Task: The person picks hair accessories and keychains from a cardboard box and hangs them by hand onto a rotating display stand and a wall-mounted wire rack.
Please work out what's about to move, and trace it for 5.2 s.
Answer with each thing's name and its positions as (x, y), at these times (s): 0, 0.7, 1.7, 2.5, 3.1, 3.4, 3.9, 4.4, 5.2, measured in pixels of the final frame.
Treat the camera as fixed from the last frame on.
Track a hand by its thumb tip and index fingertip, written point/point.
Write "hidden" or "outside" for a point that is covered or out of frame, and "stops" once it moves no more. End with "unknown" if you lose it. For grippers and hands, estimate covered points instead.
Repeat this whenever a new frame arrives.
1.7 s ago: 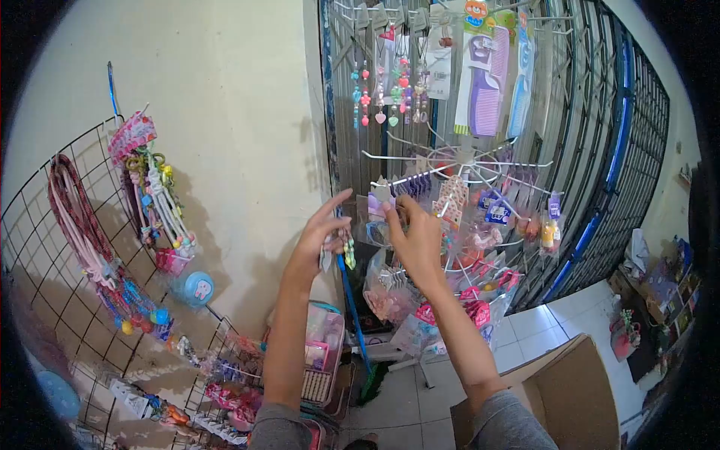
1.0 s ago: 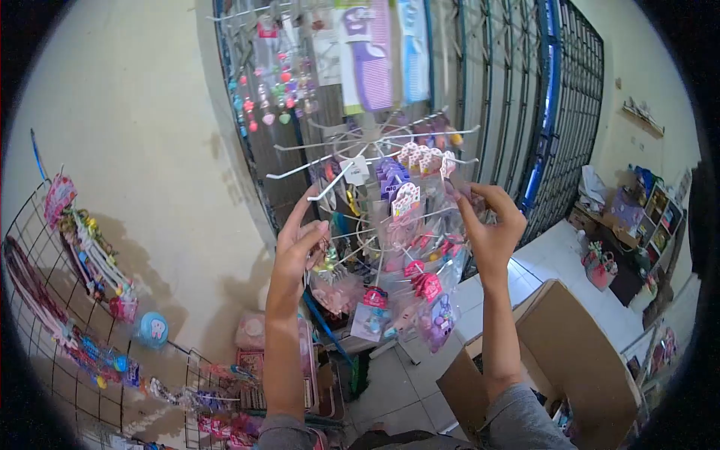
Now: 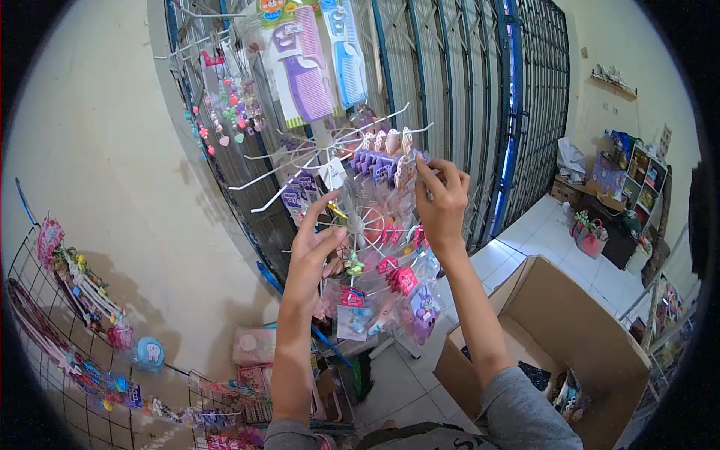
white rotating display stand: (333, 157) (333, 157) (333, 157) (320, 168) (298, 175) (310, 162) (300, 163) (313, 158) (312, 161)
accessory packet with purple header: (419, 174) (406, 184) (406, 184) (406, 184) hidden hidden hidden hidden hidden
yellow bead strap on white card: (351, 261) (344, 303) (314, 359) (297, 291) (394, 198) (385, 177) (374, 141) (387, 27) (415, 55)
green bead strap on white card: (354, 267) (348, 311) (311, 355) (296, 345) (233, 296) (165, 120) (175, 103) (230, 84) (263, 61)
left hand: (348, 230)/(335, 197) (327, 248)/(317, 207) (290, 339)/(299, 331) (276, 329)/(284, 333) (201, 276)/(209, 260) (145, 71)/(148, 86) (151, 18)/(185, 14) outside outside
right hand: (423, 180)/(420, 162) (364, 244)/(377, 215) (341, 375)/(327, 365) (302, 230)/(299, 217) (404, 126)/(409, 130) (397, 45)/(397, 56) (333, 32)/(326, 20) outside outside

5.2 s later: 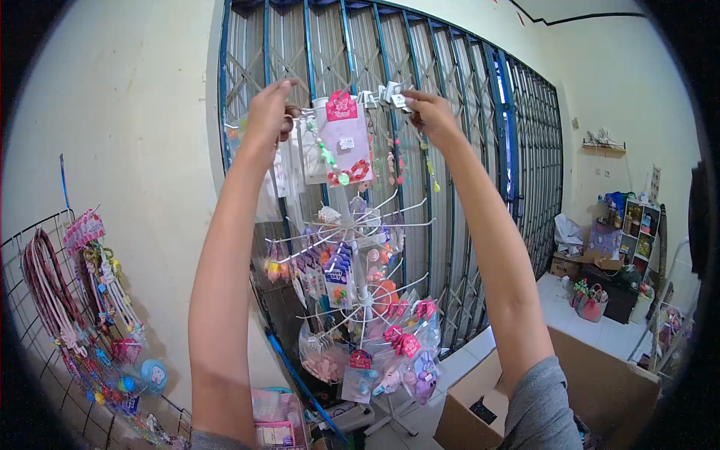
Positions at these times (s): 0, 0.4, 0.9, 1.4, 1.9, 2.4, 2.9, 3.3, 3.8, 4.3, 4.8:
white rotating display stand: (349, 231) (351, 230) (352, 227) (358, 231) (358, 231) (362, 224) (351, 227) (359, 246) stops
yellow bead strap on white card: (425, 155) (425, 141) (408, 141) (368, 157) (390, 159) (390, 159) (390, 159) hidden hidden hidden hidden
green bead strap on white card: (324, 151) (291, 161) (285, 158) (300, 211) (379, 266) (447, 180) (394, 143) (367, 157) hidden hidden hidden
purple bead strap on white card: hidden hidden hidden hidden hidden hidden hidden hidden (570, 415) outside outside
black cord strap with green flower: hidden hidden hidden hidden hidden hidden hidden hidden (594, 412) outside outside
left hand: (288, 85)/(299, 82) (269, 98)/(277, 96) (268, 104)/(277, 102) (288, 131)/(298, 128) (372, 170)/(372, 181) (305, 85)/(298, 71) (293, 86)/(290, 84) (269, 104)/(245, 95) (602, 346)/(603, 339) outside/(522, 445) outside/(514, 447)
right hand: (406, 102)/(400, 95) (414, 79)/(412, 70) (396, 76)/(390, 72) (370, 98)/(371, 88) (369, 215)/(347, 210) (420, 113)/(416, 116) (396, 84)/(390, 87) (374, 110)/(372, 120) (590, 385)/(589, 383) outside outside

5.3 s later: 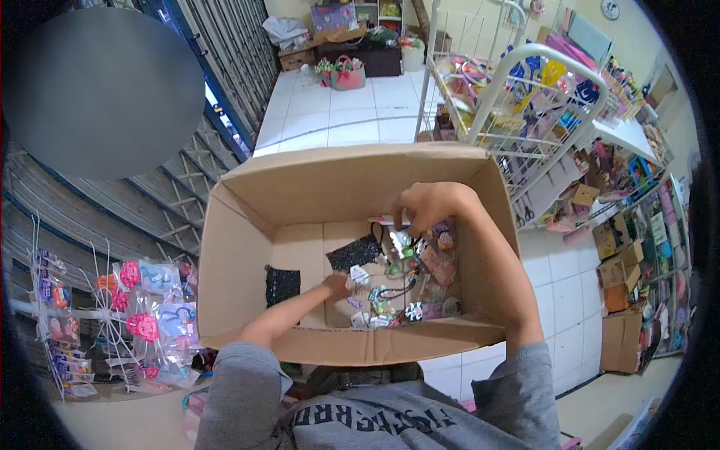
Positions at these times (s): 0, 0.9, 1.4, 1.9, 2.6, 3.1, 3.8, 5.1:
purple bead strap on white card: (357, 290) (215, 307) outside outside hidden hidden hidden hidden
black cord strap with green flower: (401, 247) (101, 282) hidden hidden hidden hidden hidden hidden
left hand: (346, 293)/(340, 285) (199, 288)/(200, 294) outside unknown
right hand: (423, 234)/(409, 226) (77, 175)/(71, 149) unknown

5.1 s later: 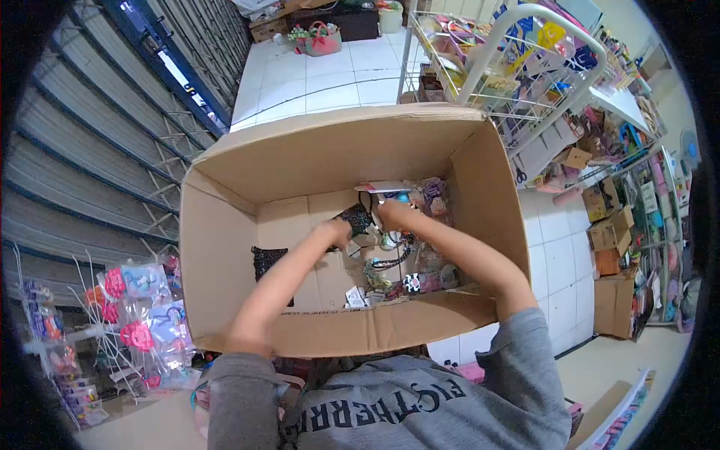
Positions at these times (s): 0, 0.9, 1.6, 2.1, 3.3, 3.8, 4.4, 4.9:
black cord strap with blue flower and orange ball: (367, 210) (360, 240) (64, 382) hidden hidden hidden hidden hidden
black cord strap with pale flower and orange ball: (390, 261) (402, 217) hidden hidden hidden hidden hidden hidden
left hand: (342, 250)/(342, 243) (359, 243)/(356, 235) unknown
right hand: (388, 232)/(387, 225) (414, 211)/(415, 197) unknown

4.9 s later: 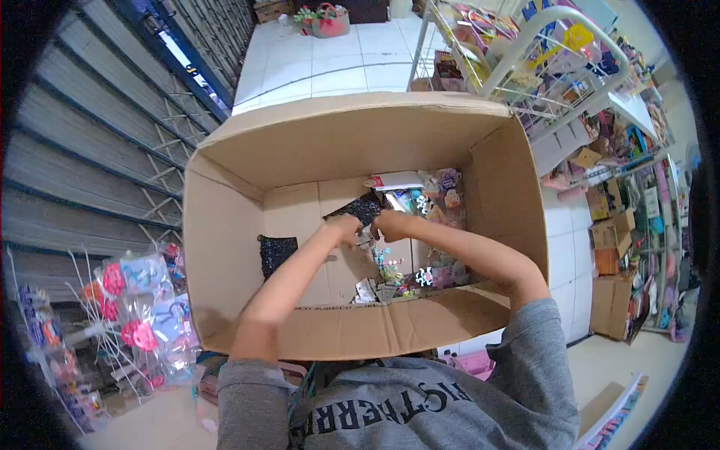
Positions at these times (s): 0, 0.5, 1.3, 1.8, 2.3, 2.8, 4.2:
yellow bead charm strap on white card: (376, 285) (376, 285) (367, 280) (248, 267) (77, 405) (93, 325) hidden
light blue bead strap on white card: (374, 245) (370, 244) (348, 231) (164, 319) (124, 442) (219, 328) hidden
left hand: (349, 249)/(354, 235) (360, 253)/(363, 242) (353, 231)/(349, 232) (172, 294)/(173, 271) (119, 410)/(99, 364) (223, 287)/(228, 273) unknown
right hand: (389, 240)/(379, 238) (395, 263)/(381, 251) (368, 276)/(362, 276) (235, 256)/(240, 243) unknown

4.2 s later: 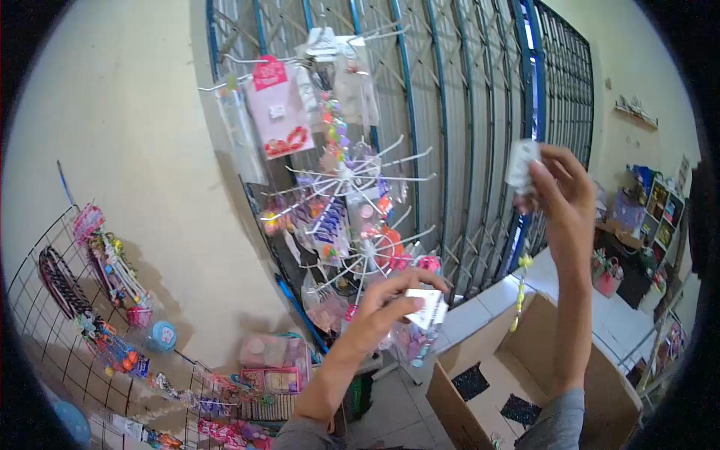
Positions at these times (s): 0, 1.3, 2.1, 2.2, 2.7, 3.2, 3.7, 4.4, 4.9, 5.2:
yellow bead charm strap on white card: (523, 253) (333, 91) (330, 123) (327, 122) (327, 122) (327, 122) (327, 122) hidden hidden hidden
light blue bead strap on white card: (423, 326) (299, 91) (311, 99) (325, 104) (337, 102) (335, 107) hidden hidden hidden hidden
left hand: (422, 301)/(422, 303) (279, 9)/(278, 27) (299, 21)/(304, 30) (306, 20)/(310, 30) (312, 15)/(313, 24) (273, 36)/(294, 48) (296, 38)/(327, 42) (330, 64)/(341, 75) (517, 212)/(515, 182) (569, 386)/(569, 380)
right hand: (537, 166)/(530, 151) (327, 20)/(325, 19) (323, 52)/(323, 41) (324, 54)/(325, 43) (336, 17)/(333, 35) (340, 48)/(351, 43) (348, 49)/(351, 53) (331, 39)/(338, 34) (560, 340)/(558, 331) (547, 418)/(546, 413)

